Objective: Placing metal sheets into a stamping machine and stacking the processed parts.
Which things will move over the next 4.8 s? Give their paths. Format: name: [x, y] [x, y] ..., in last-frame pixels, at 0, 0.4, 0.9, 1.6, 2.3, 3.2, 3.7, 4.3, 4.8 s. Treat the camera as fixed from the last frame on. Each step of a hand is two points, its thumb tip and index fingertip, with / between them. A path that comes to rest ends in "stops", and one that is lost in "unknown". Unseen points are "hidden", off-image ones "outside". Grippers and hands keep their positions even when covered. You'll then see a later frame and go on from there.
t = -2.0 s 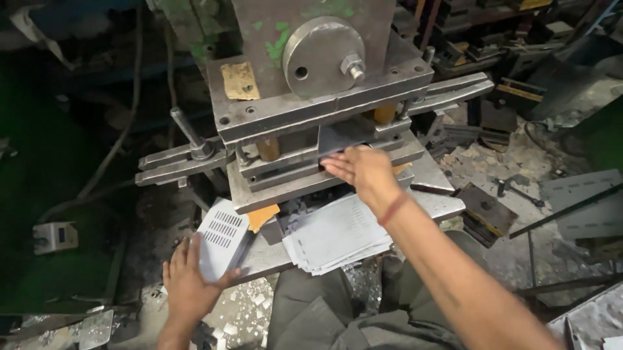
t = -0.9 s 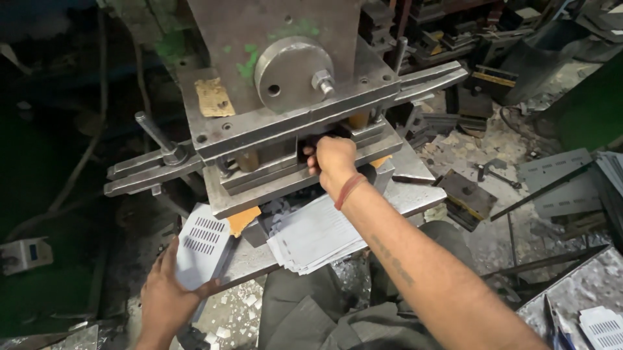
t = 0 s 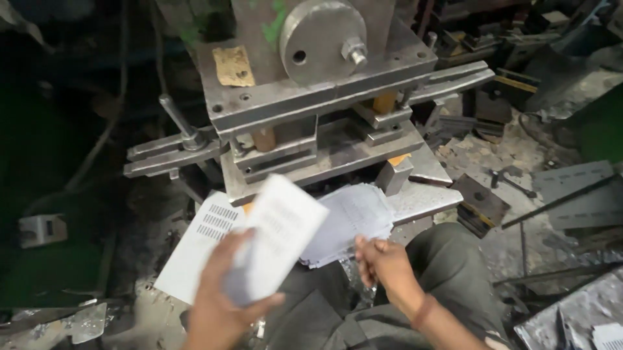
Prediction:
slotted metal sheet: [273, 238] [337, 198] [336, 118] [337, 117] [339, 121] [332, 187] [328, 222] stops
slotted metal sheet: [198, 248] [198, 248] [198, 248] [212, 229] [196, 241] [334, 205] [341, 113] [334, 114] [333, 121]
left hand: [284, 304]/[252, 234] [315, 268]/[282, 201] [232, 256]/[195, 225] [227, 267]/[191, 221] [208, 296]/[169, 245] [321, 271]/[290, 206] [231, 261]/[191, 221] [229, 265]/[189, 223] [217, 280]/[184, 232]
right hand: [360, 238]/[364, 260] [370, 210]/[359, 215] [346, 136]/[339, 128] [341, 136]/[332, 133] [341, 134]/[335, 135] [367, 224]/[354, 222] [342, 137]/[333, 130] [340, 138]/[330, 136] [339, 135]/[330, 135]

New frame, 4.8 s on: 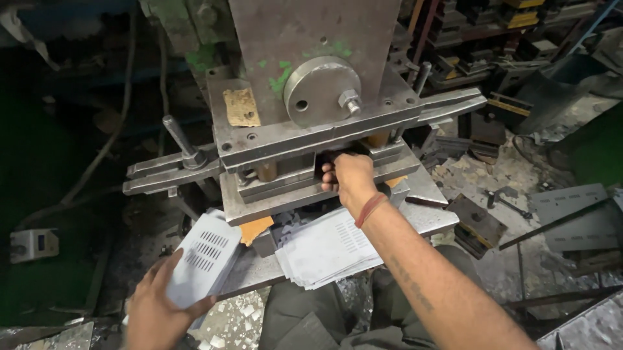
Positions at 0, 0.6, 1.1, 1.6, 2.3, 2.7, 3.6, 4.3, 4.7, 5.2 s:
slotted metal sheet: [333, 153] [336, 240] [329, 259] [329, 259] [329, 259] [329, 259] [329, 259] hidden hidden hidden
slotted metal sheet: [200, 261] [201, 269] [326, 256] [341, 208] [340, 147] [337, 147] [337, 149] [328, 252] stops
slotted metal sheet: hidden hidden [205, 265] [205, 265] [205, 265] [205, 265] [185, 286] [316, 264] [342, 188] [339, 149]
left hand: [213, 307]/[181, 256] [215, 324]/[180, 267] [324, 322]/[306, 248] [231, 291]/[184, 243] [228, 289]/[193, 246] [233, 291]/[193, 247] [201, 332]/[169, 282] [314, 324]/[304, 258] [249, 273]/[219, 224] [225, 277]/[185, 245]
right hand: [338, 161]/[329, 162] [372, 256]/[362, 261] [341, 283]/[330, 282] [375, 210]/[362, 212] [342, 162]/[331, 160] [339, 164]/[328, 162] [342, 158]/[334, 159] [334, 313]/[325, 300] [370, 202]/[359, 202] [343, 167]/[338, 165]

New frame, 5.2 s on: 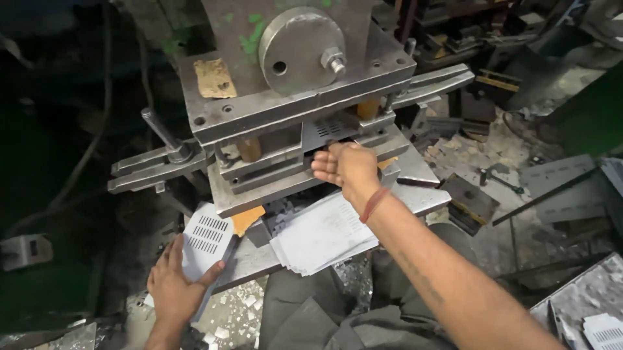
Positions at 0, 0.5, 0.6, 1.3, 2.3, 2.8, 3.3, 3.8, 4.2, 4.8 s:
slotted metal sheet: [328, 131] [328, 130] [328, 130] [328, 131] [316, 169] [324, 235] stops
slotted metal sheet: [201, 247] [201, 247] [201, 247] [201, 247] [167, 272] [296, 248] [327, 165] [329, 131] [328, 130] [321, 137]
slotted metal sheet: hidden hidden hidden hidden [203, 250] [203, 250] [203, 250] [203, 250] [203, 250] [191, 254]
left hand: [223, 267]/[180, 237] [224, 267]/[182, 239] [225, 268]/[183, 238] [228, 276]/[187, 238] [196, 318]/[149, 271] [307, 306]/[277, 238] [229, 262]/[198, 222] [225, 270]/[185, 240] [224, 270]/[184, 240] [205, 292]/[163, 246]
right hand: [334, 150]/[329, 148] [336, 148]/[324, 139] [336, 144]/[323, 137] [330, 148]/[318, 143] [347, 175]/[335, 188] [347, 273]/[347, 276] [356, 173]/[351, 178] [333, 145]/[321, 144] [332, 146]/[320, 145] [336, 146]/[322, 139]

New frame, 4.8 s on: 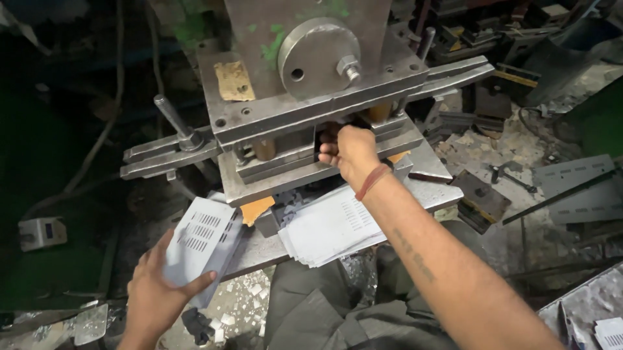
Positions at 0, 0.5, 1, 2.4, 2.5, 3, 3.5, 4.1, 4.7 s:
slotted metal sheet: [329, 128] [338, 217] [331, 226] [331, 226] [331, 226] [331, 226] hidden hidden hidden
slotted metal sheet: [197, 243] [183, 264] [318, 233] [330, 122] [332, 124] [330, 127] [349, 221] [338, 225] [330, 227]
left hand: [212, 281]/[170, 235] [208, 313]/[163, 262] [343, 297]/[299, 215] [230, 271]/[188, 224] [227, 272]/[186, 225] [223, 278]/[185, 227] [215, 277]/[173, 242] stops
right hand: [344, 138]/[330, 131] [373, 233]/[364, 240] [342, 256]/[337, 267] [333, 134]/[325, 136] [340, 137]/[329, 138] [343, 135]/[329, 132] [384, 240]/[376, 244] [369, 239]/[367, 248] [363, 251]/[363, 265]

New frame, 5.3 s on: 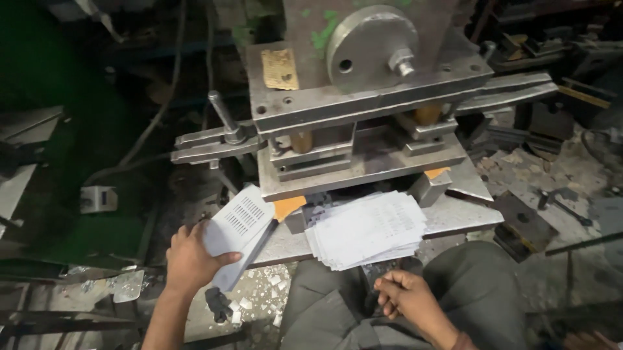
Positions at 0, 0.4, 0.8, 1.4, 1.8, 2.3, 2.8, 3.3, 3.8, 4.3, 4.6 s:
slotted metal sheet: [235, 226] [232, 230] [226, 227] [286, 272] [368, 185] [386, 129] [391, 124] [395, 122] [386, 131] [386, 132] [383, 219]
slotted metal sheet: hidden hidden hidden [227, 234] [227, 234] [227, 234] [227, 234] [227, 234] [227, 234] [229, 229] [198, 268]
left hand: [241, 260]/[203, 225] [242, 261]/[203, 226] [237, 261]/[196, 228] [275, 286]/[268, 261] [276, 290]/[271, 261] [299, 301]/[296, 276] [279, 289]/[277, 267] [293, 294]/[290, 276] [246, 258]/[244, 240] [217, 257]/[189, 229] [159, 284]/[160, 272]
right hand: [381, 283]/[379, 291] [376, 291]/[375, 294] [370, 292]/[371, 297] [314, 290]/[305, 285] [390, 198]/[384, 201] [386, 148]/[383, 145] [388, 143]/[378, 139] [397, 138]/[384, 135] [385, 144]/[373, 141] [389, 143]/[378, 145] [415, 241]/[414, 251]

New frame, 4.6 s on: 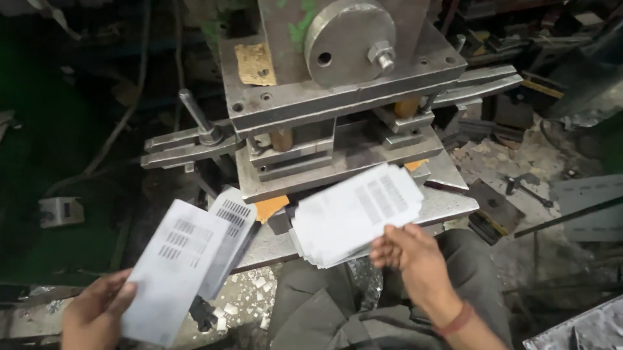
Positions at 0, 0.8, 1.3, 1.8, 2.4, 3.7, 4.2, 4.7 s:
slotted metal sheet: [357, 211] [361, 232] [361, 232] [361, 232] [361, 232] hidden hidden hidden
slotted metal sheet: [173, 272] [362, 186] [357, 156] [360, 117] [360, 116] [351, 203] [380, 214] [380, 214]
slotted metal sheet: [230, 233] [230, 233] [230, 233] [230, 233] [230, 233] [176, 267] [330, 252] [355, 146]
left hand: [131, 292]/[132, 280] [236, 252]/[233, 232] [237, 262]/[201, 220] [238, 260]/[201, 220] [241, 259]/[201, 219] [188, 308]/[159, 260] [327, 314]/[309, 247] [246, 258]/[205, 210]
right hand: [392, 229]/[391, 239] [389, 189]/[380, 193] [388, 160]/[384, 166] [363, 135]/[361, 125] [368, 134]/[358, 128] [386, 221]/[377, 222] [338, 296]/[332, 284] [374, 157]/[366, 159]

